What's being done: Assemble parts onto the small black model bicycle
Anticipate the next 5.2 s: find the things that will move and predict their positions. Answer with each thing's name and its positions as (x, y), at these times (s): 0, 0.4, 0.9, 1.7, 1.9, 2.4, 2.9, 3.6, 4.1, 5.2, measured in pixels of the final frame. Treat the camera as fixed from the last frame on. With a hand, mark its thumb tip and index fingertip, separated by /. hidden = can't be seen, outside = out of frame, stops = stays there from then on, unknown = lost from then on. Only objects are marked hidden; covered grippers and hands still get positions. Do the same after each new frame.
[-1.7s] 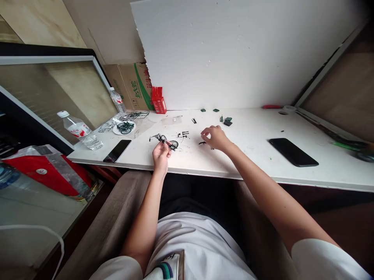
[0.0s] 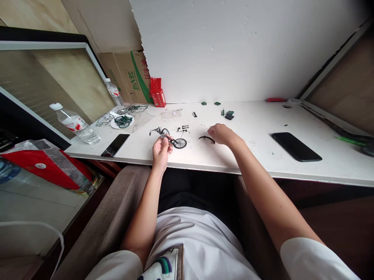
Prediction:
curved black fender piece: (207, 138) (205, 137) (171, 133) (169, 140) (170, 139) (172, 140) (172, 140) (172, 142) (175, 141) (177, 142)
left hand: (167, 137)/(170, 139) (168, 137)/(172, 139) (169, 136)/(172, 136) (168, 136)/(174, 135) (170, 136)/(175, 135) (169, 136)/(175, 134) (172, 138)/(177, 135) (173, 138)/(178, 139) (171, 137)/(176, 137) (172, 137)/(177, 135)
right hand: (207, 134)/(208, 136) (209, 139)/(208, 139) (188, 134)/(188, 130) (180, 139)/(182, 138) (179, 140)/(180, 139) (178, 141)/(178, 142) (178, 139)/(177, 146) (182, 136)/(174, 139) (177, 140)/(173, 140) (178, 139)/(175, 142)

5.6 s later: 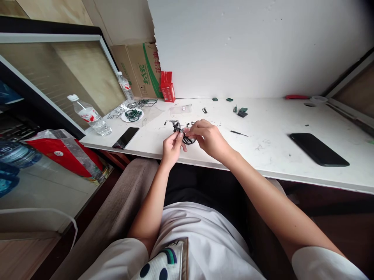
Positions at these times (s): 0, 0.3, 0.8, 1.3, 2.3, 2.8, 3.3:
right hand: (190, 133)/(185, 138) (194, 133)/(187, 141) (190, 132)/(185, 132) (187, 133)/(184, 133) (240, 115)/(241, 119) (297, 147)/(321, 146) (324, 141)/(322, 147)

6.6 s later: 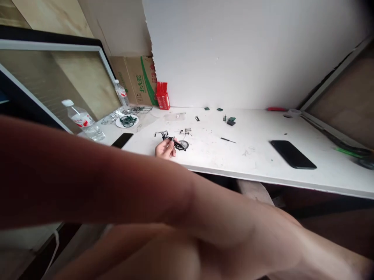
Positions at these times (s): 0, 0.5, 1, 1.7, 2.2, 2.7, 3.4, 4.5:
small black model bicycle: (170, 139) (167, 140) (166, 139) (171, 138) (172, 140) (172, 140) (177, 138) (180, 137)
curved black fender piece: (179, 145) (176, 146) (176, 146) (179, 149) (177, 151) (177, 150) (176, 155) (172, 145)
thin black screwdriver: (228, 140) (228, 140) (228, 140) (228, 140) (228, 140) hidden hidden (190, 139)
left hand: (170, 142)/(172, 143) (172, 142)/(172, 142) (170, 140)/(173, 143) (174, 141)/(176, 143) (173, 141)/(178, 143) (172, 141)/(176, 144) (180, 147)/(180, 147) (179, 144)/(179, 138)

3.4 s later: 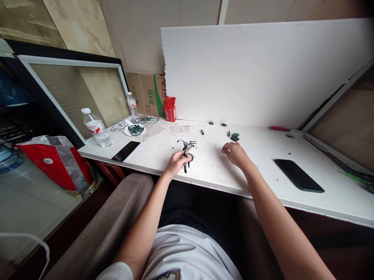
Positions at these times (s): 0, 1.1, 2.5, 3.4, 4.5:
curved black fender piece: (185, 166) (181, 156) (176, 155) stops
thin black screwdriver: hidden (200, 152) (192, 153) stops
left hand: (190, 159)/(189, 159) (188, 155)/(188, 150) (183, 152)/(183, 148) stops
right hand: (226, 151)/(222, 153) (200, 149)/(200, 148) (193, 154)/(191, 153) (191, 156)/(190, 156) (190, 156)/(189, 155)

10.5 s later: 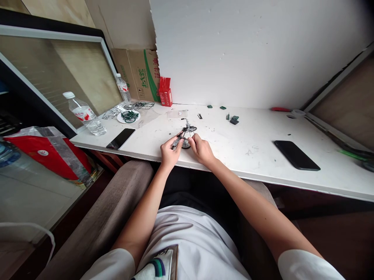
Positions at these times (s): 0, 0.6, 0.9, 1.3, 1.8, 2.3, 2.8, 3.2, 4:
small black model bicycle: (184, 132) (182, 132) (182, 133) (183, 132) (182, 121) (187, 116) (187, 119) (176, 125) (173, 123)
curved black fender piece: (175, 143) (174, 143) (175, 143) (173, 141) (168, 125) (171, 123) hidden hidden hidden
thin black screwdriver: (189, 138) (187, 139) (187, 139) (188, 137) (203, 137) (202, 138) (199, 140) (196, 140) hidden
left hand: (183, 140)/(183, 133) (182, 139)/(181, 133) (182, 140)/(182, 134) (182, 138)/(180, 133) (176, 122)/(174, 122) (181, 121)/(179, 118) (182, 127)/(172, 108) (186, 135)/(183, 128) (185, 131)/(178, 127)
right hand: (188, 139)/(192, 143) (187, 141)/(189, 144) (186, 140)/(191, 144) (188, 134)/(190, 141) (202, 136)/(205, 141) (186, 125)/(186, 123) (188, 126)/(190, 124) (187, 130)/(185, 128) (188, 127)/(185, 125)

